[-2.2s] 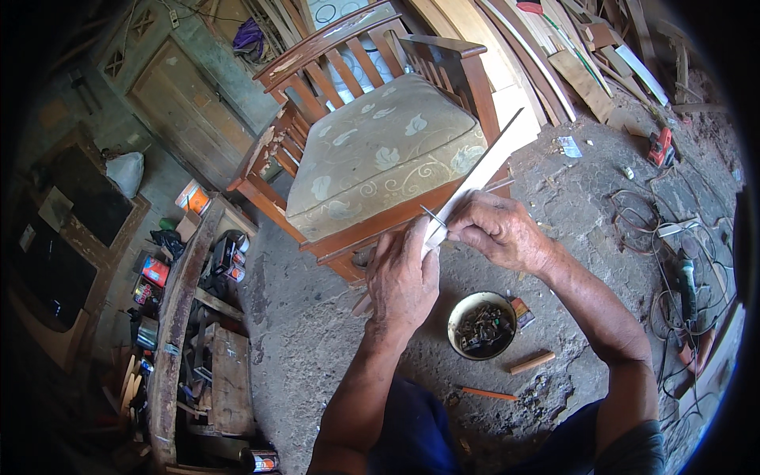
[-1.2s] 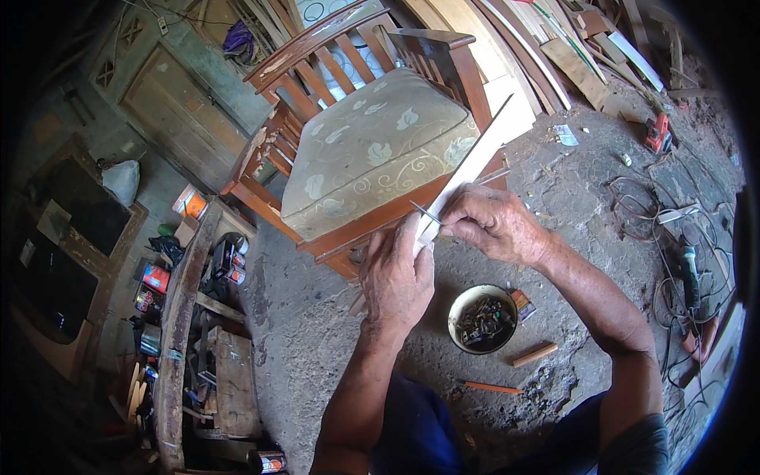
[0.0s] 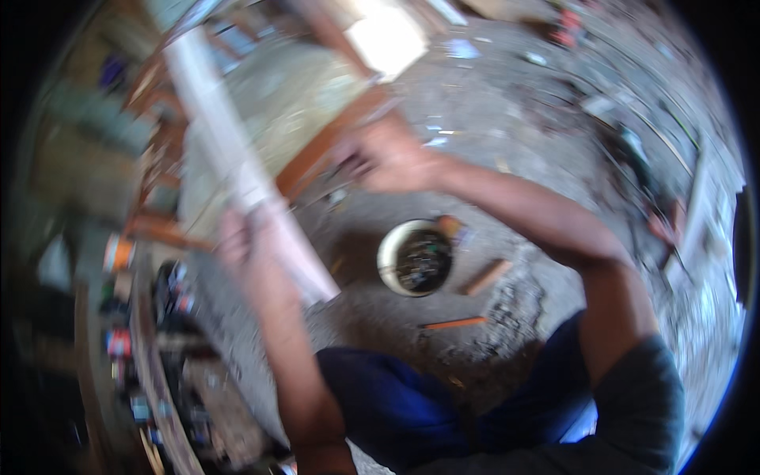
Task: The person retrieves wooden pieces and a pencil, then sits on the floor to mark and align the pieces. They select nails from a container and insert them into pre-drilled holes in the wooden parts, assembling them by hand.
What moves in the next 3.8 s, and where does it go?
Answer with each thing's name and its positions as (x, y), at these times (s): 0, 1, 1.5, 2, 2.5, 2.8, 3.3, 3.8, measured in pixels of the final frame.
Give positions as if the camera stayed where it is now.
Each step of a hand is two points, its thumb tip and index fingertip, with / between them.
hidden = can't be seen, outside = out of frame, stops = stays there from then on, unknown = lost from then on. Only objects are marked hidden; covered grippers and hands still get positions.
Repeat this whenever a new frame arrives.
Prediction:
pair of shaped wooden tong pieces: (249, 184) (178, 64) (510, 204) (596, 263) (661, 269) (738, 241) (731, 269) (729, 280)
left hand: (260, 216)/(249, 195) (314, 200)/(302, 161) (497, 251)/(500, 219) (577, 280)/(589, 268) (649, 292)/(654, 265) (731, 268)/(731, 239) (730, 277)/(730, 265) (727, 285)/(728, 282)
right hand: (359, 178)/(350, 171) (419, 207)/(411, 198) (498, 215)/(488, 203) (639, 298)/(635, 293) (647, 251)/(641, 244) (671, 227)/(667, 219) (710, 292)/(707, 285) (710, 377)/(708, 377)

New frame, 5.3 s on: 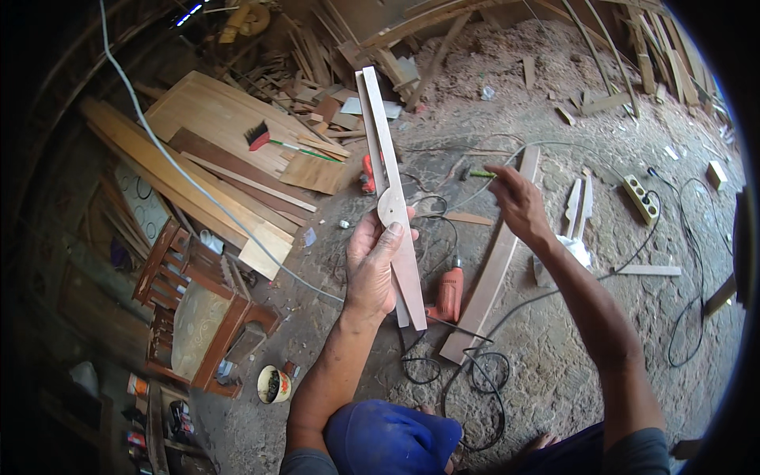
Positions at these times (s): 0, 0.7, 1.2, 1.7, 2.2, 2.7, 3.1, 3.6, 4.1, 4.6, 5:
pair of shaped wooden tong pieces: (392, 207) (430, 193) (446, 193) (478, 197) (487, 202) (492, 203) (485, 200) (486, 205) (490, 206) (486, 207) (495, 210)
left hand: (398, 228)/(397, 208) (437, 216)/(426, 190) (456, 214)/(447, 189) (490, 222)/(482, 198) (497, 222)/(487, 208) (503, 226)/(487, 211) (493, 227)/(478, 202) (487, 229)/(473, 196) (493, 233)/(478, 201) (487, 220)/(487, 201) (496, 225)/(500, 211)
right hand: (495, 187)/(489, 165) (453, 249)/(459, 223) (466, 248)/(469, 228) (516, 227)/(527, 210) (505, 229)/(512, 222) (510, 230)/(518, 230) (505, 228)/(506, 232) (504, 229)/(501, 238) (510, 229)/(509, 236) (515, 224)/(505, 233) (518, 224)/(508, 232)

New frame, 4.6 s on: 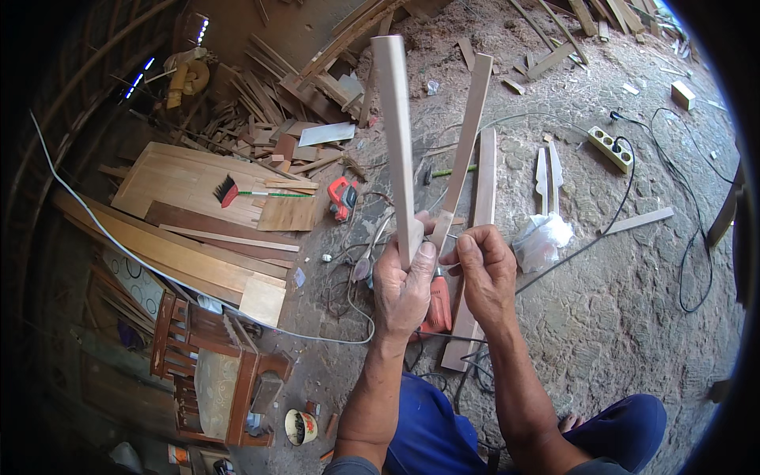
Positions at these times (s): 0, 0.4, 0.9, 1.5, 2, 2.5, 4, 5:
pair of shaped wooden tong pieces: (424, 228) (436, 228) (433, 229) (430, 220) (430, 224) (425, 226) (306, 272) (285, 363)
metal nail: (452, 236) (449, 235) (445, 234) (440, 232) (439, 235) hidden (284, 265) (283, 372)
left hand: (428, 242)/(426, 221) (438, 245)/(443, 226) (427, 250)/(438, 228) (433, 240)/(428, 218) (436, 238)/(433, 220) (402, 241)/(438, 227) (287, 271)/(310, 246) (279, 373)/(281, 354)
right hand: (462, 236)/(456, 246) (465, 235)/(459, 245) (454, 240)/(454, 253) (448, 242)/(449, 238) (449, 242)/(443, 238) (466, 230)/(456, 225) (472, 277)/(474, 275) (405, 419)/(408, 418)

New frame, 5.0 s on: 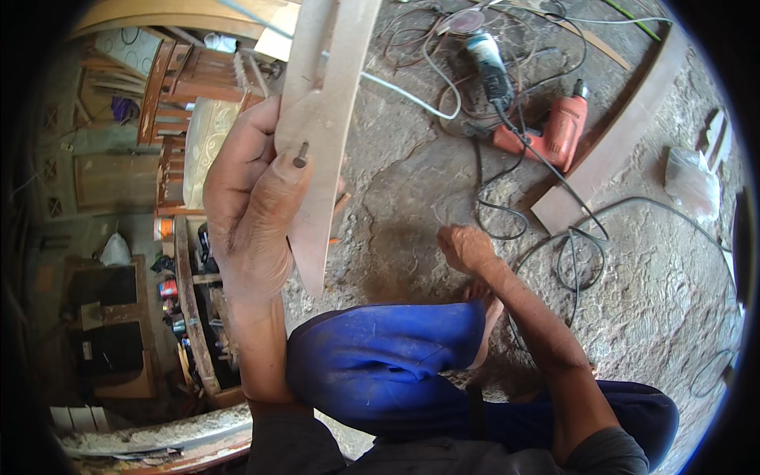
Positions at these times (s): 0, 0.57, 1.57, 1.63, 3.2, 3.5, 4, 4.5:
pair of shaped wooden tong pieces: (316, 125) (351, 254) (328, 274) (326, 289) outside hidden hidden hidden
short wooden dowel: (341, 204) (341, 204) (326, 268) (323, 282) (586, 24) hidden hidden hidden
left hand: (291, 158)/(309, 101) (349, 265)/(353, 259) (327, 276)/(333, 267) (324, 295)/(331, 286) (497, 4)/outside unknown
right hand: (441, 245)/(444, 242) (480, 269)/(482, 262) (411, 246)/(411, 243) (400, 247)/(400, 244) unknown

